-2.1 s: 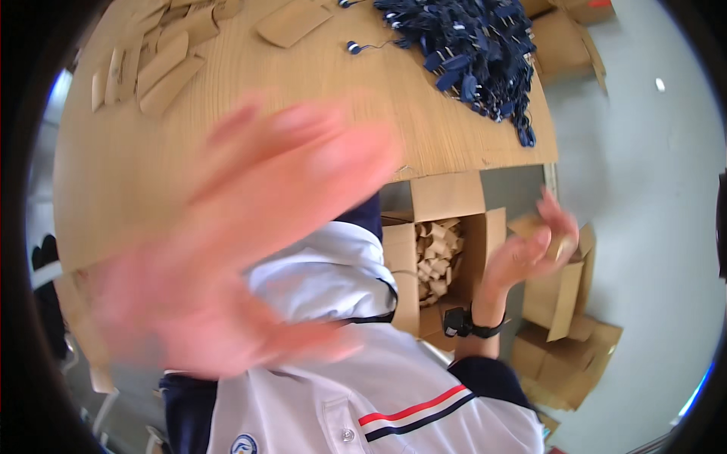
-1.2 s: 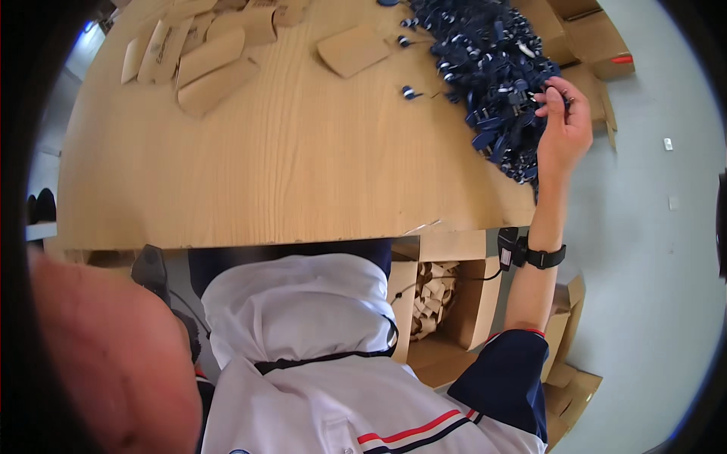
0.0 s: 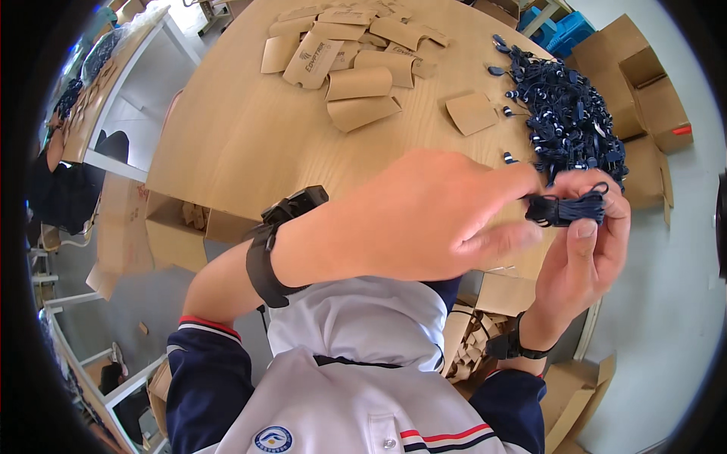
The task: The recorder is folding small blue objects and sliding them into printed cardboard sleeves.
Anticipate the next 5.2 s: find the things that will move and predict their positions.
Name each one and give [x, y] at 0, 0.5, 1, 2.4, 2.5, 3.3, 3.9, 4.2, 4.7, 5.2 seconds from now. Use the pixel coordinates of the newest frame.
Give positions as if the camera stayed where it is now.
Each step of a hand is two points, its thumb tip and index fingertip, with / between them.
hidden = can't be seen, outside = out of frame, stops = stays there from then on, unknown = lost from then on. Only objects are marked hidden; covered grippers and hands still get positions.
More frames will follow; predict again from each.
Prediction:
brown cardboard sleeve: [470, 112] [474, 116] [482, 110] [427, 237] [442, 249] [508, 197] [506, 213] [493, 262] [460, 297] [511, 222]
coiled blue earphones: [566, 208] [600, 199] [646, 172] [444, 231] hidden hidden hidden hidden hidden hidden
left hand: [506, 220]/[517, 196] [453, 106]/[480, 101] [456, 119]/[477, 111] [448, 259]/[453, 243] [448, 268]/[450, 249] [490, 232]/[502, 170] [431, 277]/[452, 278] [459, 274]/[433, 247] [458, 299]/[482, 228] [469, 246]/[491, 255]
right hand: [591, 212]/[597, 184] [617, 203]/[630, 175] [662, 174]/[673, 146] [461, 243]/[455, 221] [458, 256]/[466, 226] [499, 253]/[519, 243] [494, 263]/[461, 179] [442, 283]/[429, 264] [420, 291]/[425, 255] [480, 242]/[491, 184]

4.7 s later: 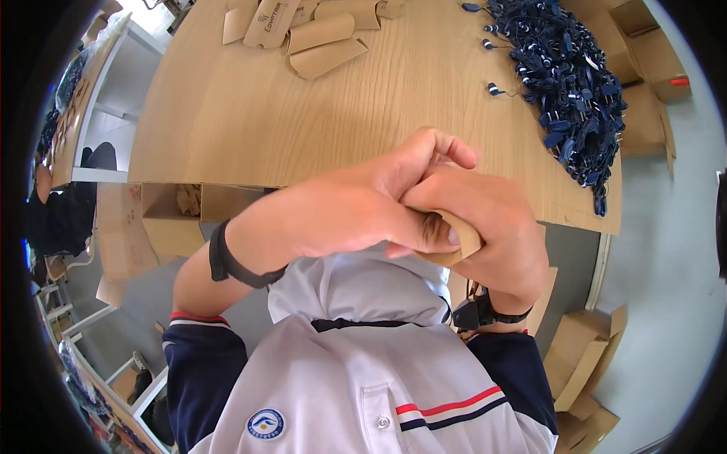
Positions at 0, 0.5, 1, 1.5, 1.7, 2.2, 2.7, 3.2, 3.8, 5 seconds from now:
brown cardboard sleeve: [452, 238] [501, 146] [427, 183] [497, 141] [510, 128] [486, 271] [507, 265] [597, 309] hidden hidden
coiled blue earphones: hidden hidden hidden hidden hidden hidden hidden hidden [558, 142] [554, 69]
left hand: [448, 240]/[469, 159] [457, 179]/[478, 180] [406, 189]/[450, 133] [463, 110]/[464, 94] [474, 123]/[478, 92] [472, 230]/[480, 239] [469, 295]/[522, 229] [491, 244]/[528, 163] [453, 296]/[482, 284] [553, 39]/[555, 30]
right hand: [406, 236]/[403, 191] [465, 169]/[471, 104] [458, 186]/[459, 162] [486, 159]/[509, 126] [522, 141]/[525, 118] [451, 297]/[446, 255] [528, 296]/[459, 272] [589, 291]/[598, 287] [570, 154]/[561, 137] [600, 68]/[582, 53]

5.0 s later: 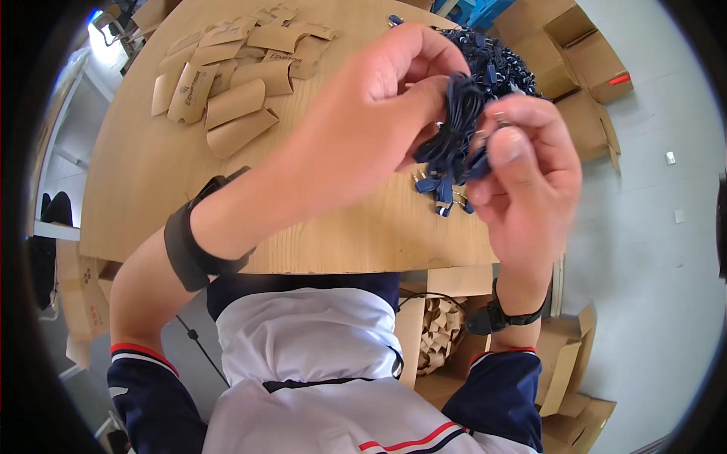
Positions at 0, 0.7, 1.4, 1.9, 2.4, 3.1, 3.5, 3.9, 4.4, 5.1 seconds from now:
brown cardboard sleeve: [235, 103] [263, 149] [322, 232] [322, 277] [334, 273] [336, 276] [316, 240] [320, 257] [328, 255] [378, 176]
coiled blue earphones: [457, 125] [448, 145] [636, 88] [414, 259] [560, 219] [381, 75] [319, 223] [314, 246] [332, 241] hidden
left hand: [455, 89]/[460, 76] [280, 126]/[294, 96] [321, 252]/[346, 202] [382, 297]/[383, 262] [374, 299]/[374, 269] [372, 296]/[371, 270] [359, 266]/[369, 228] [352, 276]/[360, 258] [353, 285]/[361, 261] [317, 307]/[339, 141]
right hand: [510, 116]/[491, 97] [489, 150]/[498, 91] unknown

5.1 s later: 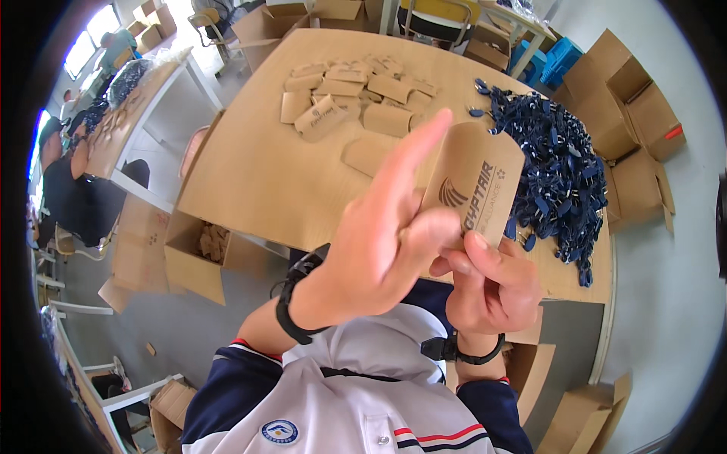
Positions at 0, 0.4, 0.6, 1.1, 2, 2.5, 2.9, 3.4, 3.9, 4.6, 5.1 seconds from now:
brown cardboard sleeve: [475, 187] [430, 192] [460, 232] [461, 258] [467, 230] [424, 255] [439, 242] [454, 255] [447, 346] [489, 320] hidden
left hand: [452, 221]/[458, 168] [416, 256]/[449, 243] [407, 287]/[438, 289] [423, 283]/[402, 262] [444, 262]/[444, 268] [418, 260]/[450, 214] [434, 229]/[444, 224] [437, 250]/[445, 236] [450, 329]/[456, 317] [463, 344]/[500, 298] unknown
right hand: [446, 251]/[469, 234] [448, 263]/[479, 188] [456, 263]/[435, 181] [400, 280]/[397, 247] [432, 256]/[452, 201] [437, 256]/[441, 237] [447, 249]/[462, 227] [463, 257]/[474, 232] [434, 378]/[430, 347] [519, 335]/[449, 283] [541, 364]/[562, 360]

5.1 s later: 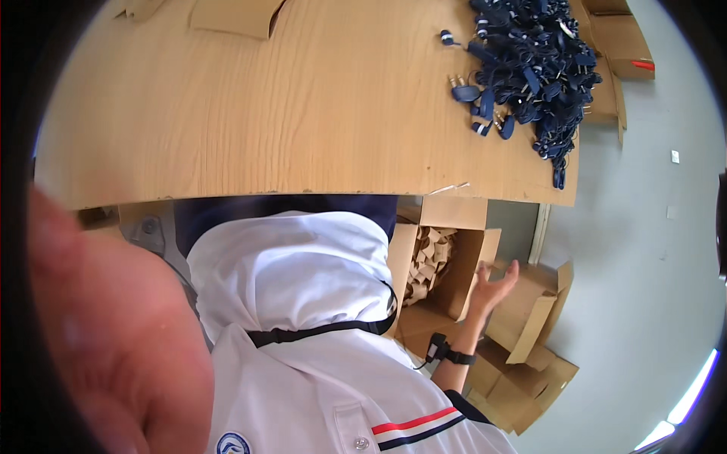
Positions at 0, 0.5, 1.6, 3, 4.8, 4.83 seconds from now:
brown cardboard sleeve: [236, 15] [236, 15] [236, 15] [236, 15] [369, 129] [389, 139]
coiled blue earphones: hidden [476, 47] [605, 44] [494, 102] hidden hidden
right hand: [499, 262]/[523, 260] [493, 41]/[488, 14] [680, 77]/[676, 63] [505, 93]/[478, 39] unknown

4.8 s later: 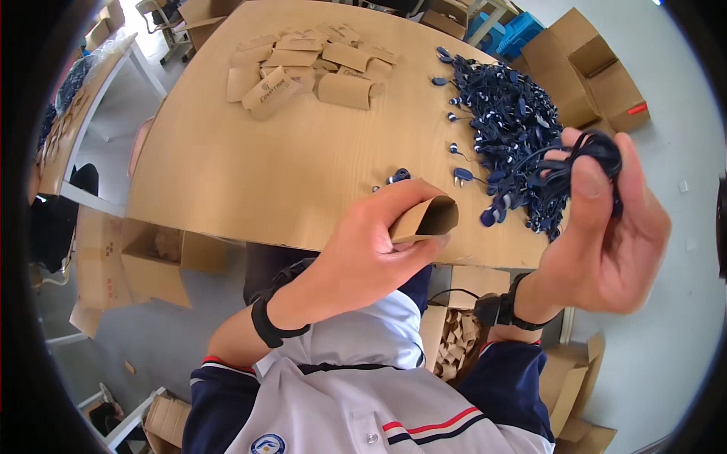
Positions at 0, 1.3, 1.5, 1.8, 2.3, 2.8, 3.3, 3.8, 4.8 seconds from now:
brown cardboard sleeve: [424, 219] [388, 235] [378, 237] [360, 228] [383, 226] [430, 164] [421, 178] [466, 254] [459, 206]
coiled blue earphones: [588, 162] [418, 210] [399, 226] [379, 221] hidden hidden hidden hidden hidden
left hand: [437, 236]/[443, 206] [420, 261]/[425, 229] [420, 249]/[426, 211] [394, 249]/[399, 228] [406, 243]/[404, 236] [412, 172]/[436, 154] [424, 263]/[446, 249] [430, 273]/[395, 241] [440, 242]/[422, 244]
right hand: [592, 158]/[616, 137] [435, 229]/[438, 203] [412, 235]/[410, 210] [384, 240]/[381, 217] [416, 234]/[426, 199] [445, 228]/[440, 199] [482, 260]/[481, 204] [411, 278]/[398, 257] [430, 241]/[433, 185]

